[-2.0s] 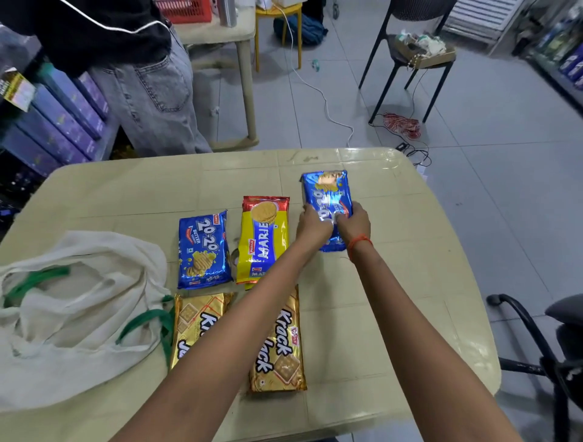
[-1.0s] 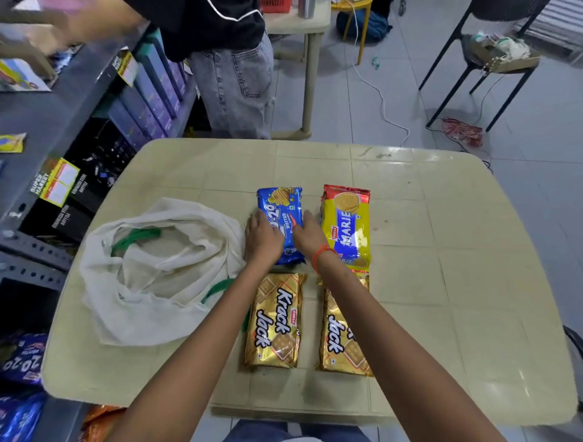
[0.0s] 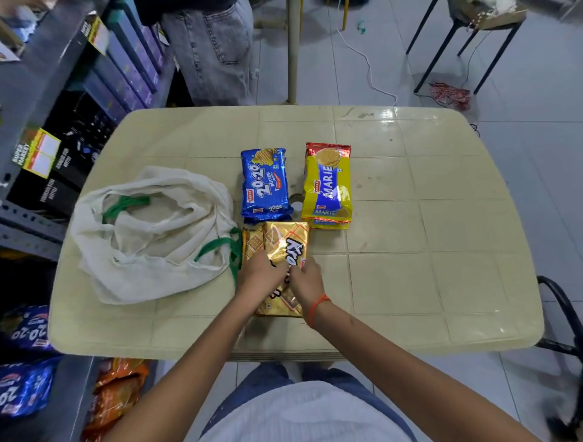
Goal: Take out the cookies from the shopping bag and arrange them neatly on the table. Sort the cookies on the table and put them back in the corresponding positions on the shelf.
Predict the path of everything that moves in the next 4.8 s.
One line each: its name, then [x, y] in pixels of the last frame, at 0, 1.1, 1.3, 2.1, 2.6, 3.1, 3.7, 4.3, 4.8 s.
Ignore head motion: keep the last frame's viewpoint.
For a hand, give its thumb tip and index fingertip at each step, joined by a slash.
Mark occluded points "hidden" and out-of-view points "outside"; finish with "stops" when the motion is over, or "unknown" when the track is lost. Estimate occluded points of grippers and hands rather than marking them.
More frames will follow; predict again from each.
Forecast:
gold Krackjack cookie packet: [286, 260] [263, 269] [264, 267] outside outside outside outside stops
gold Krackjack cookie packet: [252, 251] hidden hidden outside outside outside outside stops
left hand: [282, 258]/[274, 263] [255, 294]/[260, 294] [250, 291]/[258, 293] outside unknown
right hand: [291, 268]/[291, 261] [252, 233]/[273, 227] [245, 237]/[273, 229] outside/[1, 373] unknown

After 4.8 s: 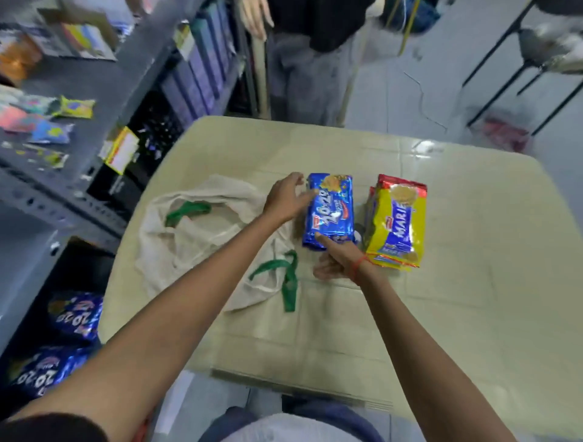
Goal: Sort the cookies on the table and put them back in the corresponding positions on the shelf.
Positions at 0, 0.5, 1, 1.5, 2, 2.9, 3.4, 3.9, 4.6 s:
blue 20-20 cookie packet: [330, 209] [329, 212] [222, 203] outside outside outside stops
stack of yellow Marie biscuit packets: [398, 222] [398, 222] [398, 222] [398, 222] [398, 222] [398, 222] [398, 222] [391, 225] [377, 224]
left hand: [317, 194]/[301, 180] [334, 180]/[314, 188] [174, 204]/[177, 212] outside outside outside [301, 206]/[289, 197] [410, 180]/[375, 182] [357, 185]/[351, 194]
right hand: [314, 236]/[320, 254] [331, 231]/[326, 235] [238, 212]/[241, 214] outside outside [10, 256]/[30, 258] [349, 224]/[331, 241] [419, 242]/[392, 242] [404, 222]/[390, 231]

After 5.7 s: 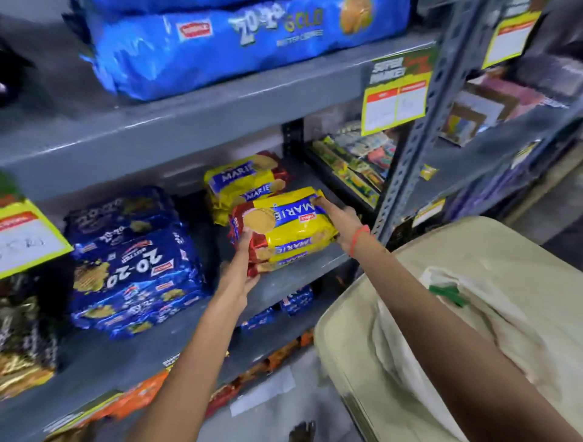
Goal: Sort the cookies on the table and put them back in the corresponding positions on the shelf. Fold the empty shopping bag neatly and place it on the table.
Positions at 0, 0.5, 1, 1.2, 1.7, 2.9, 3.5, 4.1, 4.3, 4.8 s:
white cloth bag with green handles: [474, 342] [474, 342] [474, 342] [474, 342] [463, 351] [469, 335] [508, 344] outside outside outside
left hand: [248, 226]/[251, 242] [242, 229]/[222, 231] [433, 286]/[436, 279] [467, 313]/[464, 303] [427, 300]/[422, 279] [406, 270]/[398, 273] [400, 207]/[388, 196] outside [570, 110]/[569, 97] [351, 363]/[346, 354]
right hand: [308, 200]/[319, 212] [310, 195]/[317, 216] [449, 279]/[458, 288] [506, 325]/[519, 333] [532, 411]/[557, 432] outside outside unknown

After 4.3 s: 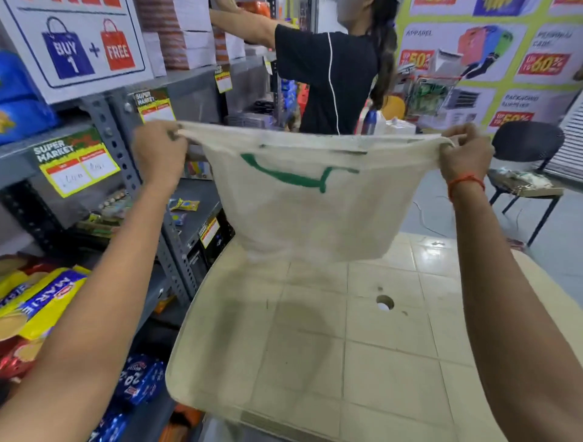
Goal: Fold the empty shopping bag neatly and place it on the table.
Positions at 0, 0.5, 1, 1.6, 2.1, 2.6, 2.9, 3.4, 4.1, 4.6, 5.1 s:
white cloth bag with green handles: [314, 196] [303, 326] [311, 319] [312, 317] [310, 342] [314, 333] [319, 330] [325, 329] [338, 336] [320, 305] [240, 313]
left hand: [179, 145]/[181, 139] [194, 374]/[188, 372] [227, 307]/[222, 312] [262, 378]/[260, 353] [247, 361]/[245, 364] [263, 297]/[266, 304] [257, 314]/[231, 303] [272, 303]/[264, 307] [371, 339]/[373, 335] [321, 281]/[326, 291] [226, 333]/[230, 332]
right hand: [448, 154]/[442, 145] [436, 381]/[425, 381] [402, 323]/[410, 337] [333, 390]/[332, 351] [349, 363]/[350, 370] [369, 312]/[368, 309] [314, 340]/[325, 313] [290, 348]/[298, 324] [386, 320]/[383, 337] [316, 298]/[328, 299] [233, 350]/[235, 326]

